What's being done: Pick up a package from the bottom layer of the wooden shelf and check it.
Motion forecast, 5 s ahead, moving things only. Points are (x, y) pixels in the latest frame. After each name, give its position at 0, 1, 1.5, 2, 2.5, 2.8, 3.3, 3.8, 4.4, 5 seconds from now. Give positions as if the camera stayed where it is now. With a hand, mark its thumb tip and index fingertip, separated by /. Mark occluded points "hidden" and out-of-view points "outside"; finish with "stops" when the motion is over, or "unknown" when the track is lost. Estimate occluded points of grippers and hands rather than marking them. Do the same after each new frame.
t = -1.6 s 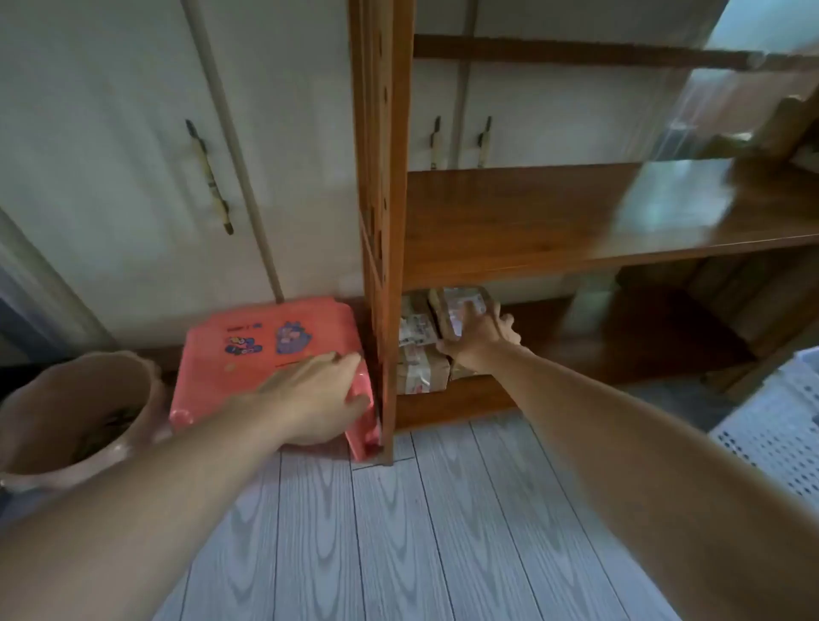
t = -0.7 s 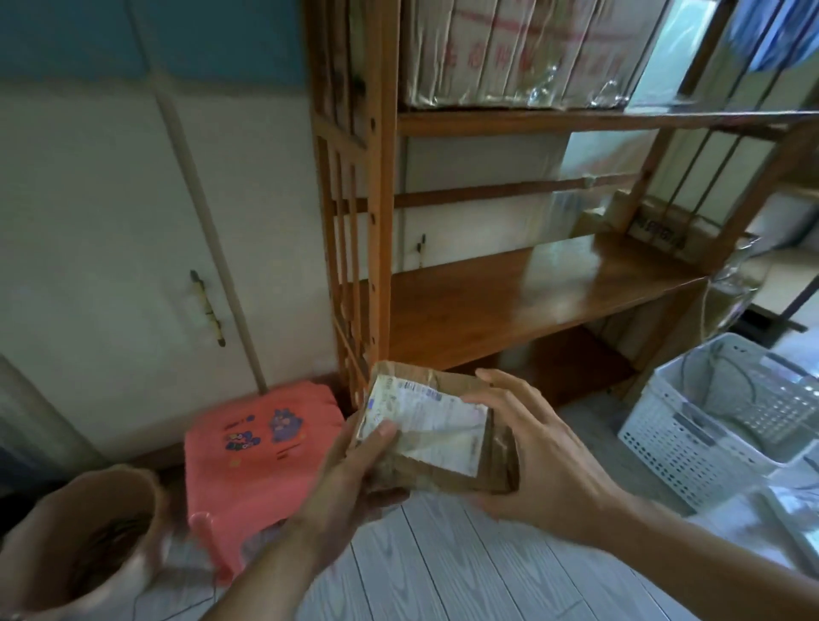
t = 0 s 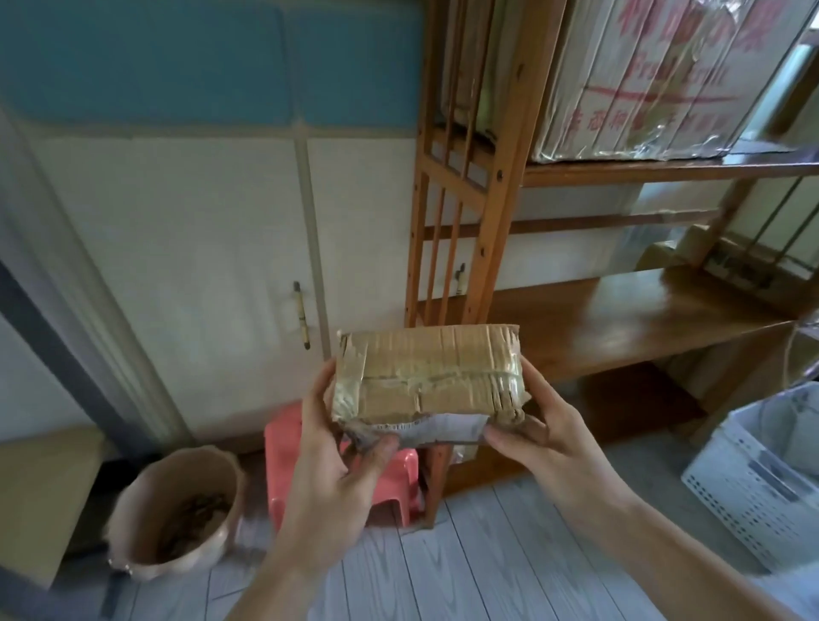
crumpled taped cardboard package with white label: (429, 382) (475, 397) (448, 422) (416, 468) (390, 423) (310, 421) (312, 403) (350, 411) (328, 482) (326, 438)
left hand: (406, 439)/(352, 355) (442, 473)/(400, 358) (386, 430)/(379, 394) (447, 610)/(363, 424) (278, 477)/(283, 416) (238, 408)/(207, 321) (205, 303)/(263, 286) (233, 284)/(299, 276) (261, 429)/(276, 414) (282, 475)/(271, 453)
right hand: (481, 433)/(489, 353) (514, 430)/(527, 346) (530, 436)/(524, 366) (502, 394)/(469, 356) (450, 441)/(463, 404) (381, 487)/(403, 517) (399, 473)/(440, 487) (400, 488)/(413, 367) (444, 433)/(419, 401) (363, 506)/(359, 395)

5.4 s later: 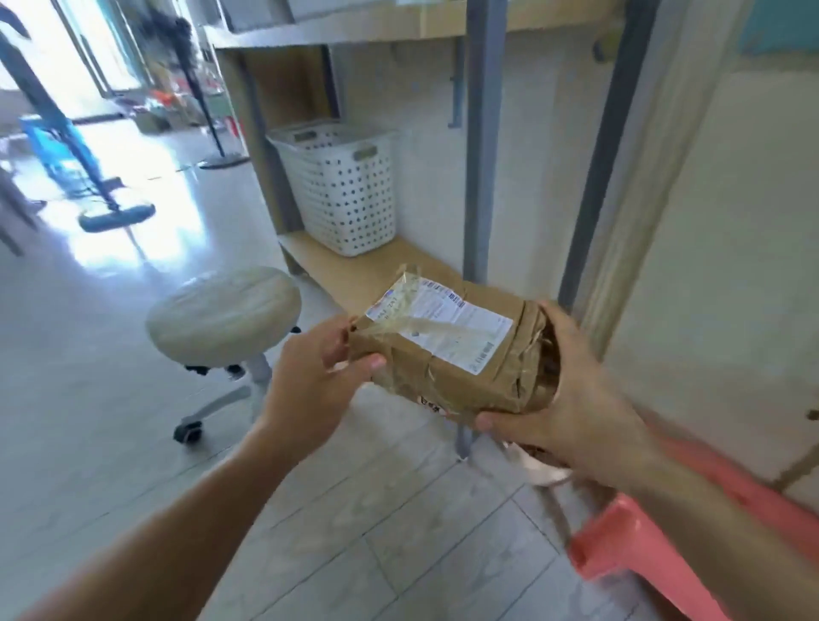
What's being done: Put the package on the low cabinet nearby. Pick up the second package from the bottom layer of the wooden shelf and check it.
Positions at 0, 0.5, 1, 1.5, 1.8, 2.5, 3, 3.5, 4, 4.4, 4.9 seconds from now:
crumpled taped cardboard package with white label: (450, 348) (142, 249) (308, 229) (358, 259) (343, 246) hidden hidden hidden hidden hidden hidden
left hand: (377, 362)/(392, 338) (138, 272)/(127, 247) (302, 236)/(308, 227) (331, 272)/(351, 260) (321, 266)/(340, 257) (503, 387)/(530, 374) outside outside outside outside outside
right hand: (468, 442)/(514, 290) (165, 291)/(215, 220) (324, 267)/(349, 236) (375, 295)/(390, 271) (350, 322)/(366, 291) (558, 469)/(607, 434) outside outside unknown

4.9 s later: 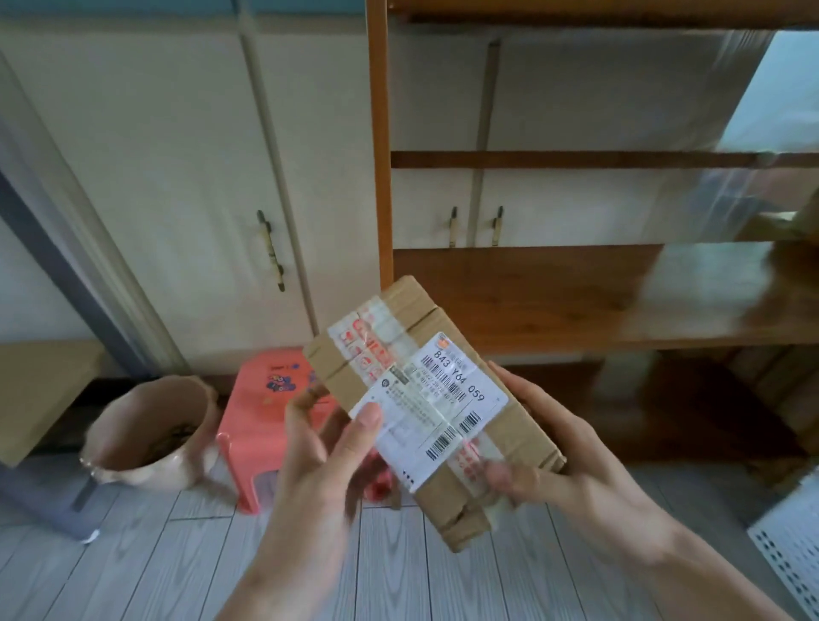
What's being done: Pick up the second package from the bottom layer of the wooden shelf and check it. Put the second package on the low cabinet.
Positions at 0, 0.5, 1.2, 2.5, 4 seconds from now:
flat cardboard box with red-printed tape and barcode label: (433, 410) (428, 385) (406, 403) hidden outside
left hand: (390, 419)/(361, 373) (343, 407)/(353, 395) (293, 388)/(332, 398) unknown
right hand: (482, 477)/(479, 362) (518, 389)/(508, 355) (504, 397)/(494, 395) unknown

